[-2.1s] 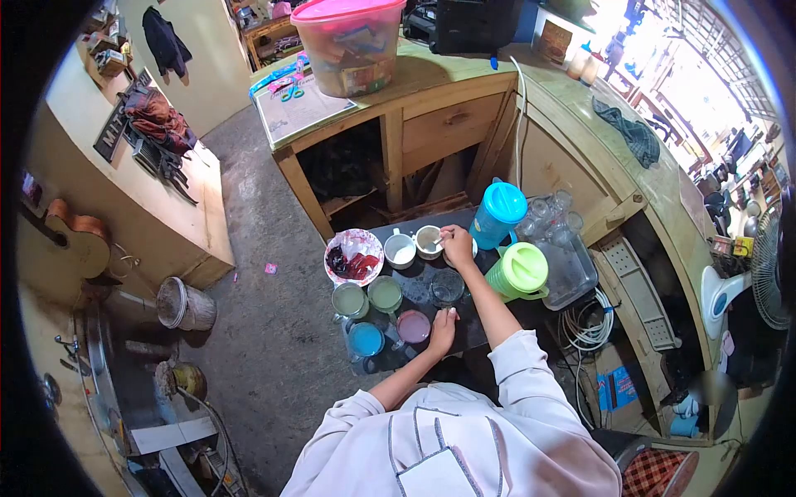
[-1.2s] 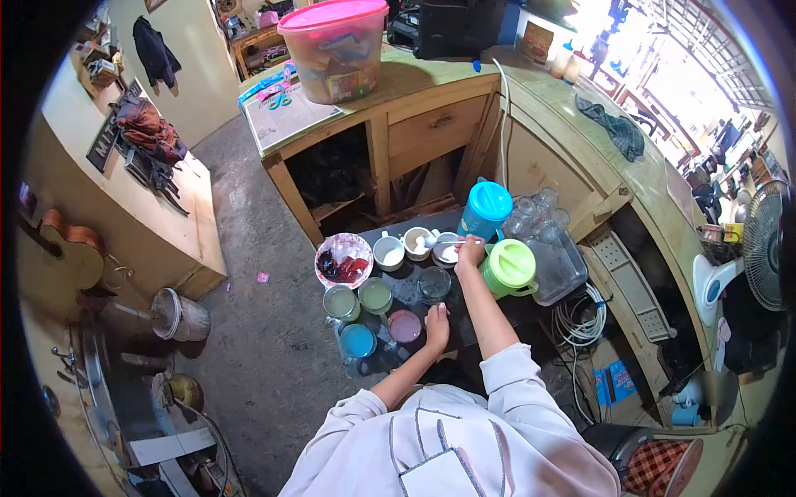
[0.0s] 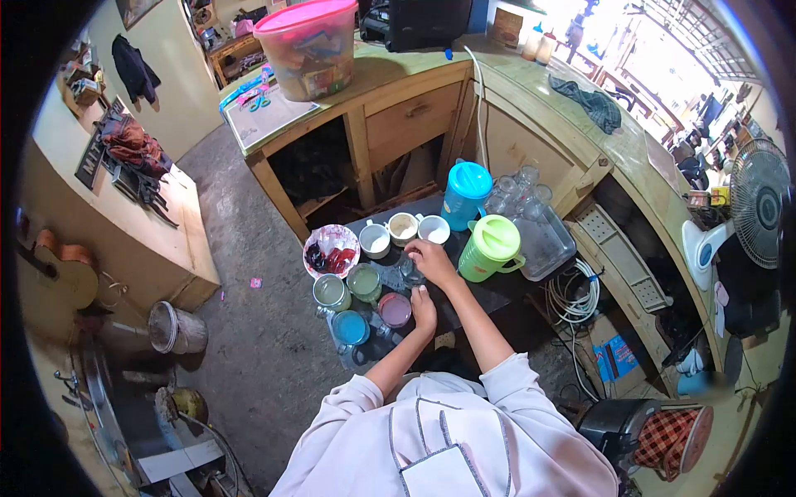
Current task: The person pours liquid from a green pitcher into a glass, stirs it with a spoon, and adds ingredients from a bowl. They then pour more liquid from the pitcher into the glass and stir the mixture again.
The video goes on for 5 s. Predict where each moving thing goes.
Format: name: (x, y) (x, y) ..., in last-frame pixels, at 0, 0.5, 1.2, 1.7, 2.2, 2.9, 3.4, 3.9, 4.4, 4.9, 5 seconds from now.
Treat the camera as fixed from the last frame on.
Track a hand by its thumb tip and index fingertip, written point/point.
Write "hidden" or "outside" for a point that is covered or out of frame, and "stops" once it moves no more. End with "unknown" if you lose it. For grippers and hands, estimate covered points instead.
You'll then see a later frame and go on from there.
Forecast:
green plastic pitcher: (490, 247) (490, 247) (485, 245) (467, 246) (468, 246) (468, 245) (468, 250) (468, 249) (468, 256) (491, 244) (491, 244)
right hand: (412, 251)/(409, 247) (523, 257)/(525, 256) (518, 234)/(514, 245) (479, 217)/(482, 218) (466, 221)/(469, 221) (467, 219)/(470, 220) (467, 224)/(468, 223) (461, 224)/(463, 224) (493, 232)/(491, 239) (537, 258)/(531, 262) (503, 263)/(502, 264)

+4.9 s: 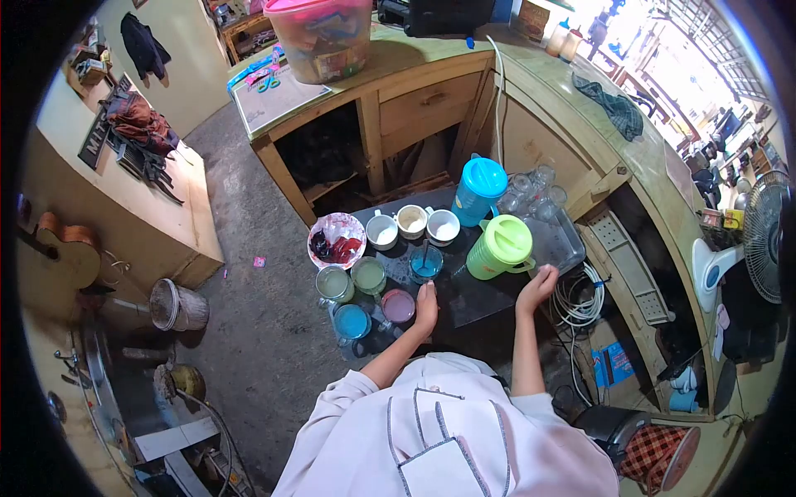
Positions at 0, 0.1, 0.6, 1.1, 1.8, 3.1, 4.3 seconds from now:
metal spoon: (425, 253) (425, 253) (436, 265) (434, 274) (433, 265) (432, 269) hidden
right hand: (547, 266)/(541, 269) (512, 268)/(511, 269) (440, 260)/(441, 256) (442, 268)/(441, 267) (441, 265)/(442, 265) stops

